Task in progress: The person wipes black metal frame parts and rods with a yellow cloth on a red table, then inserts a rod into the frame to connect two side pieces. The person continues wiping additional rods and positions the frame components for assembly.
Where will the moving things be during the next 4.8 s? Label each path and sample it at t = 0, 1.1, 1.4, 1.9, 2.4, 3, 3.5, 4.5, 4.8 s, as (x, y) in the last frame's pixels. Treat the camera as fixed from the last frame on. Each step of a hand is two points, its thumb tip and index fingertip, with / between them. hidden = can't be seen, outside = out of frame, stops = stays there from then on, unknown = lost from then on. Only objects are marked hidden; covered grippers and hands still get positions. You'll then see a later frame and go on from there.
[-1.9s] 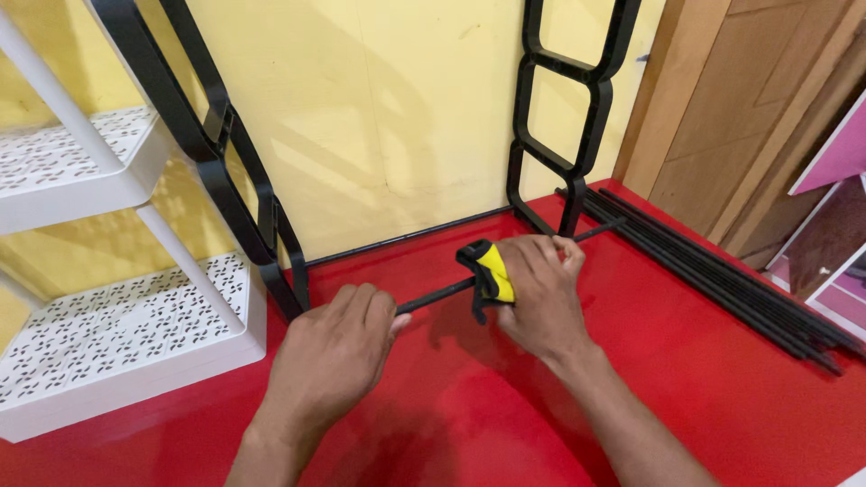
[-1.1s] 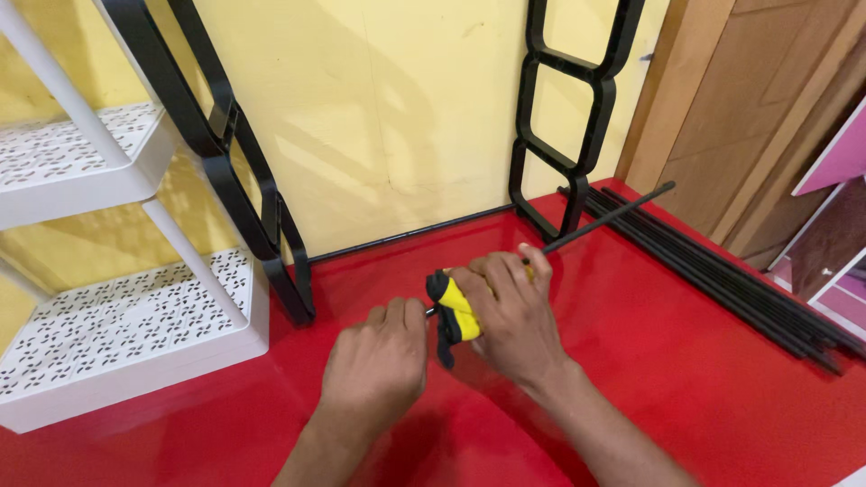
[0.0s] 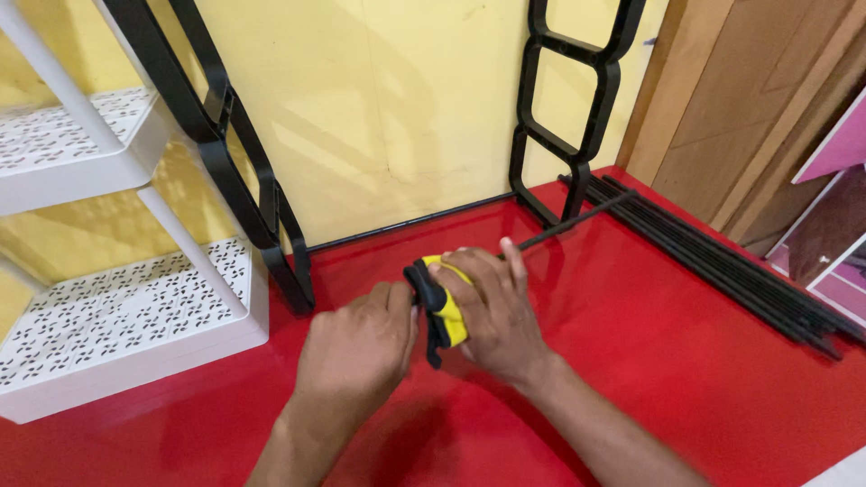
black metal rod: (480, 268) (461, 274) (465, 284) (468, 277) (479, 276) (460, 282) (456, 284) (447, 288) (436, 284)
yellow cloth with black trim: (441, 303) (495, 271) (438, 319) (448, 307) (459, 300) (439, 310) (434, 313) (437, 311) (494, 266)
left hand: (418, 315)/(394, 313) (392, 309)/(375, 316) (401, 316)/(379, 323) (405, 312)/(384, 311) (407, 318)/(389, 319) (410, 313)/(389, 311) (391, 318)/(387, 305) (406, 314)/(394, 295) (406, 313)/(397, 286)
right hand: (451, 304)/(442, 265) (489, 262)/(496, 231) (440, 316)/(442, 283) (450, 299)/(448, 269) (455, 289)/(456, 267) (451, 295)/(440, 265) (443, 301)/(435, 273) (449, 302)/(439, 268) (494, 267)/(491, 229)

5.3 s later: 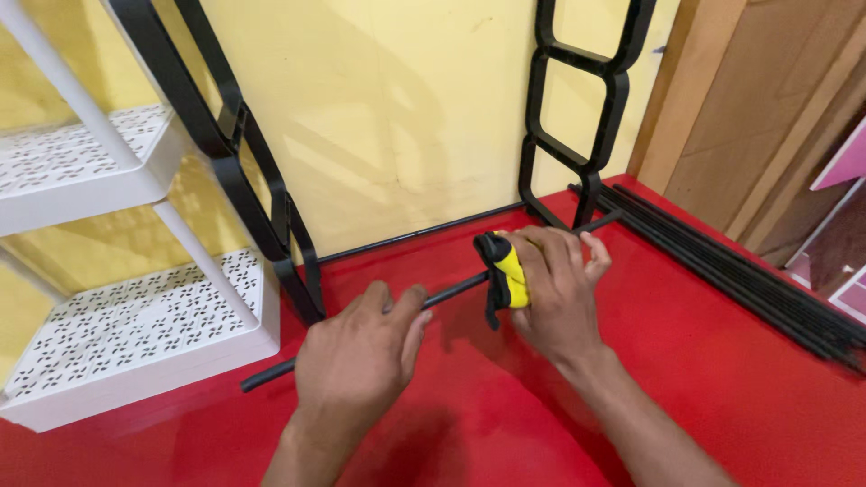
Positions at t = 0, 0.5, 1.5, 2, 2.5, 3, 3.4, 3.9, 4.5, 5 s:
black metal rod: (440, 296) (435, 302) (405, 308) (404, 317) (386, 317) (360, 338) (350, 325) (356, 331) (342, 341) (328, 341)
yellow cloth with black trim: (506, 273) (503, 281) (497, 286) (502, 286) (499, 280) (481, 294) (508, 275) (516, 273) (500, 286) (504, 284)
left hand: (422, 324)/(412, 301) (426, 317)/(413, 304) (414, 320)/(398, 309) (418, 323)/(406, 311) (417, 321)/(409, 303) (419, 318)/(396, 314) (413, 316)/(394, 312) (418, 316)/(402, 309) (428, 320)/(384, 319) (419, 312)/(373, 329)
right hand: (509, 277)/(503, 235) (502, 282)/(497, 242) (504, 288)/(493, 245) (509, 289)/(499, 249) (506, 284)/(496, 244) (492, 291)/(479, 255) (516, 280)/(506, 243) (521, 279)/(513, 238) (502, 286)/(498, 247) (504, 283)/(500, 245)

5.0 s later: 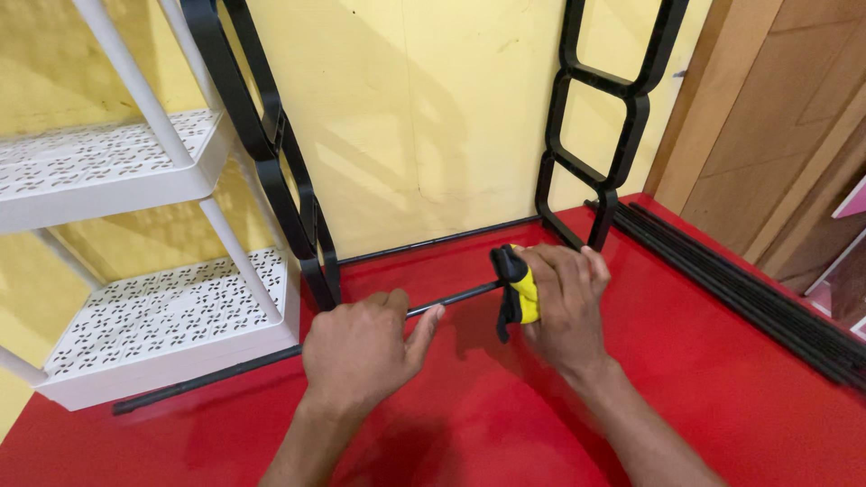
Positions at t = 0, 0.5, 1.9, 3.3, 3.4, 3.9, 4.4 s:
black metal rod: (349, 334) (326, 330) (337, 328) (430, 285) stops
yellow cloth with black trim: (520, 288) (530, 282) (545, 308) (559, 326) stops
left hand: (437, 311)/(392, 325) (433, 310)/(390, 314) (415, 299)/(395, 301) (485, 264)/(468, 269) (485, 265)/(468, 270) (485, 264)/(472, 263) (481, 269)/(471, 263)
right hand: (519, 287)/(518, 250) (530, 286)/(526, 245) (550, 335)/(537, 277) (578, 270)/(563, 229) stops

